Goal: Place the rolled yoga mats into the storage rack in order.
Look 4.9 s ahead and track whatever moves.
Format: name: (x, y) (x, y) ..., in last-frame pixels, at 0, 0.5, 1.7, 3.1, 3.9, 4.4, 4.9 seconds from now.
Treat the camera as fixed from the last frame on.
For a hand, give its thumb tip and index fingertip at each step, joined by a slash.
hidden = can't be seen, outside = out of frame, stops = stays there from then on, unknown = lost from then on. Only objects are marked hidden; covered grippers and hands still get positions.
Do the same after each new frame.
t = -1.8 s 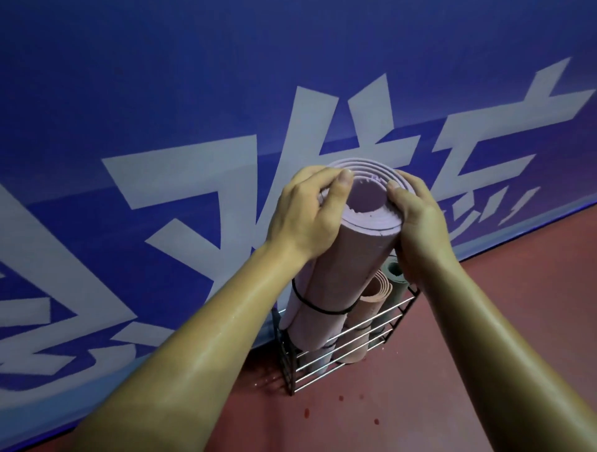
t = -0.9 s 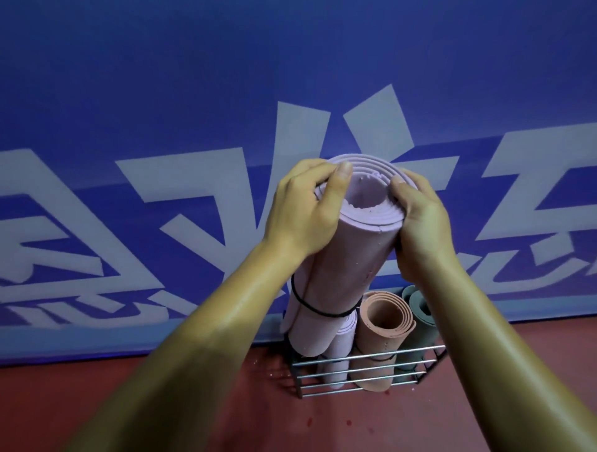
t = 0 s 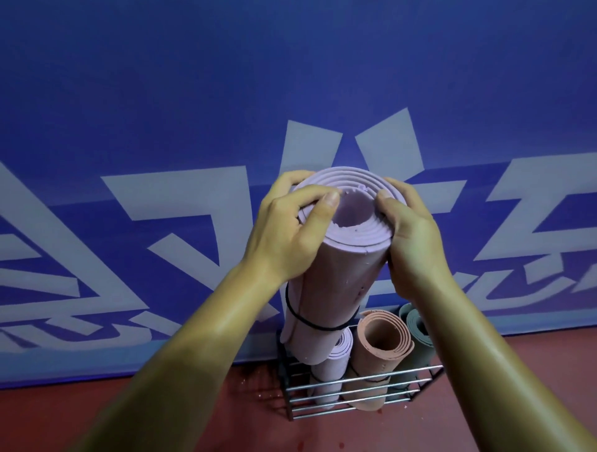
large lavender rolled yoga mat: (331, 268) (319, 284) (291, 275) (276, 273) (299, 280) (309, 276) (320, 281)
left hand: (327, 192)/(339, 190) (315, 213)/(325, 215) (266, 224)/(285, 221) (239, 233)/(262, 230) (274, 245)/(293, 244) (289, 254)/(280, 229) (299, 255)/(283, 238)
right hand: (377, 194)/(370, 181) (366, 216)/(360, 202) (323, 220)/(320, 207) (306, 225)/(300, 212) (331, 242)/(327, 230) (339, 240)/(337, 226) (343, 247)/(342, 231)

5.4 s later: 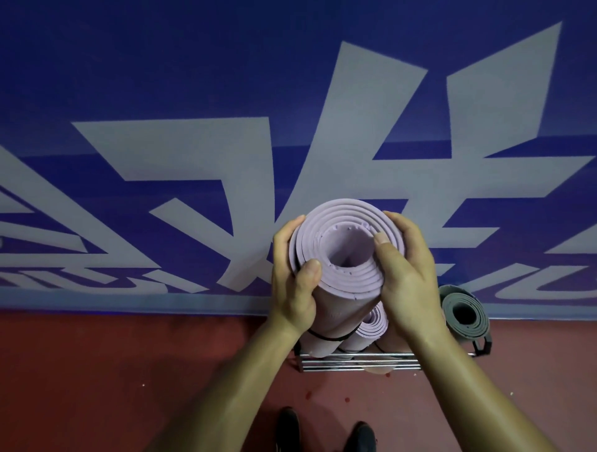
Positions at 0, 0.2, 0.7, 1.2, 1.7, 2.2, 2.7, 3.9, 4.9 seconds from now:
large lavender rolled yoga mat: (341, 280) (342, 269) (344, 265) (352, 257) (351, 265) (359, 279) (340, 287) (361, 295) (371, 298)
left hand: (318, 254)/(303, 218) (323, 237)/(308, 204) (324, 232)/(308, 210) (324, 242)/(311, 207) (345, 263)/(303, 215) (336, 275)/(308, 234) (308, 297)/(307, 257) (300, 328)/(303, 305) (303, 319)/(310, 298)
right hand: (378, 234)/(379, 215) (387, 224)/(385, 203) (381, 224)/(376, 206) (386, 216)/(379, 197) (408, 216)/(402, 202) (368, 292)/(406, 236) (323, 299)/(393, 273) (318, 308)/(400, 315) (328, 314)/(414, 319)

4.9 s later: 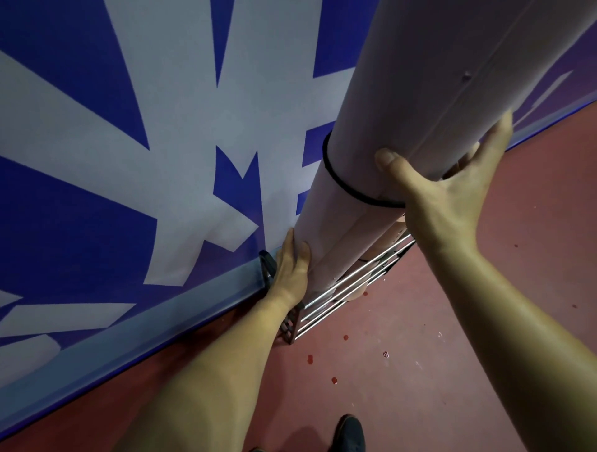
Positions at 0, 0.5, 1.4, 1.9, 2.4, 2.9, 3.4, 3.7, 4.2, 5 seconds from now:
large lavender rolled yoga mat: (396, 135) (363, 148) (359, 156) (346, 169) (342, 163) (339, 194) (346, 189) (344, 191) (348, 175) (378, 100)
left hand: (305, 237)/(291, 223) (306, 246)/(290, 227) (315, 238)/(291, 220) (308, 254)/(289, 230) (299, 222)/(290, 209) (299, 204)/(296, 197) (315, 196)/(303, 193) (313, 194)/(306, 191) (328, 144)/(298, 134) (364, 46)/(307, 68)
right hand: (380, 152)/(480, 101) (329, 190)/(421, 127) (331, 193)/(413, 143) (320, 212)/(382, 159) (317, 219)/(370, 172) (313, 251)/(359, 199) (323, 248)/(364, 191) (329, 250)/(360, 190) (343, 201)/(374, 132) (366, 114)/(417, 46)

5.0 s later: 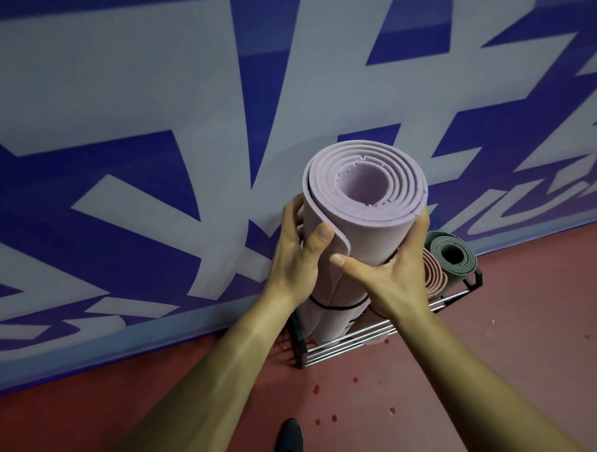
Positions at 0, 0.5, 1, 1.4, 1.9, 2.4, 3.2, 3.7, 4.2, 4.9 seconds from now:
large lavender rolled yoga mat: (353, 238) (327, 254) (325, 269) (316, 257) (343, 274) (342, 274) (329, 287) (322, 287) (319, 278) (325, 275)
left hand: (330, 218)/(313, 193) (299, 246)/(293, 218) (303, 256)/(299, 241) (290, 244)/(287, 228) (330, 268)/(312, 244) (339, 236)/(333, 217) (321, 266)/(318, 250) (315, 268)/(313, 253) (308, 265)/(305, 250) (310, 267)/(302, 254)
right hand: (334, 254)/(404, 190) (307, 277)/(371, 207) (308, 294)/(364, 237) (301, 285)/(355, 222) (329, 305)/(377, 245) (344, 246)/(370, 220) (339, 271)/(351, 251) (333, 276)/(343, 257) (331, 273)/(340, 250) (335, 269)/(336, 247)

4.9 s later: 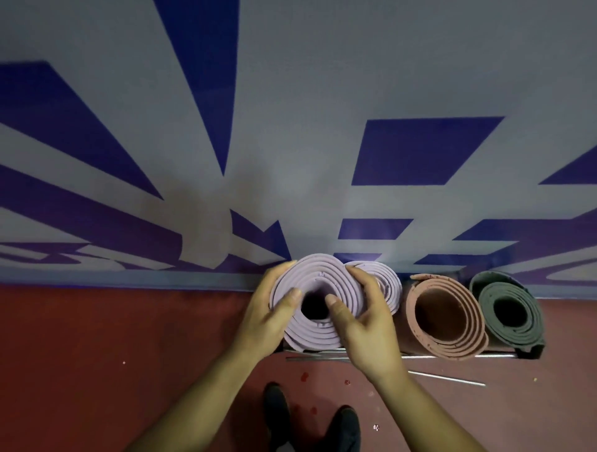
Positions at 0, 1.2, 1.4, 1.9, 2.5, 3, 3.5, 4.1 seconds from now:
large lavender rolled yoga mat: (315, 303) (308, 296) (306, 299) (310, 294) (307, 294) (309, 298) stops
left hand: (299, 288)/(297, 264) (289, 286)/(285, 265) (287, 288)/(283, 265) (289, 279)/(288, 260) (290, 282)/(288, 265) (294, 289)/(290, 272) (301, 291)/(298, 275) (323, 295)/(322, 275)
right hand: (331, 299)/(343, 270) (317, 290)/(326, 261) (313, 287)/(327, 262) (327, 277)/(329, 259) (320, 279)/(321, 265) (322, 282)/(320, 270) (326, 294)/(328, 281) (357, 309)/(360, 285)

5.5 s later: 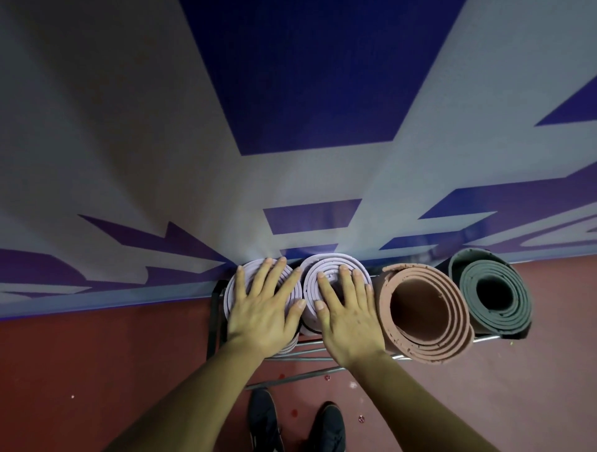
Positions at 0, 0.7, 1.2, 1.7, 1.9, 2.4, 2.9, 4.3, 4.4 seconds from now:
left hand: (299, 299)/(294, 271) (358, 295)/(357, 269) (353, 311)/(348, 282) (427, 308)/(413, 273) (430, 303)/(409, 271) (428, 295)/(403, 266) (470, 326)/(441, 284) (460, 302)/(436, 264) (460, 303)/(438, 266)
right hand: (321, 299)/(324, 268) (393, 312)/(404, 279) (382, 282)/(399, 254) (467, 287)/(464, 266) (459, 280)/(461, 248) (464, 293)/(462, 260) (482, 275)/(466, 258) (475, 281)/(469, 250) (477, 282)/(469, 251)

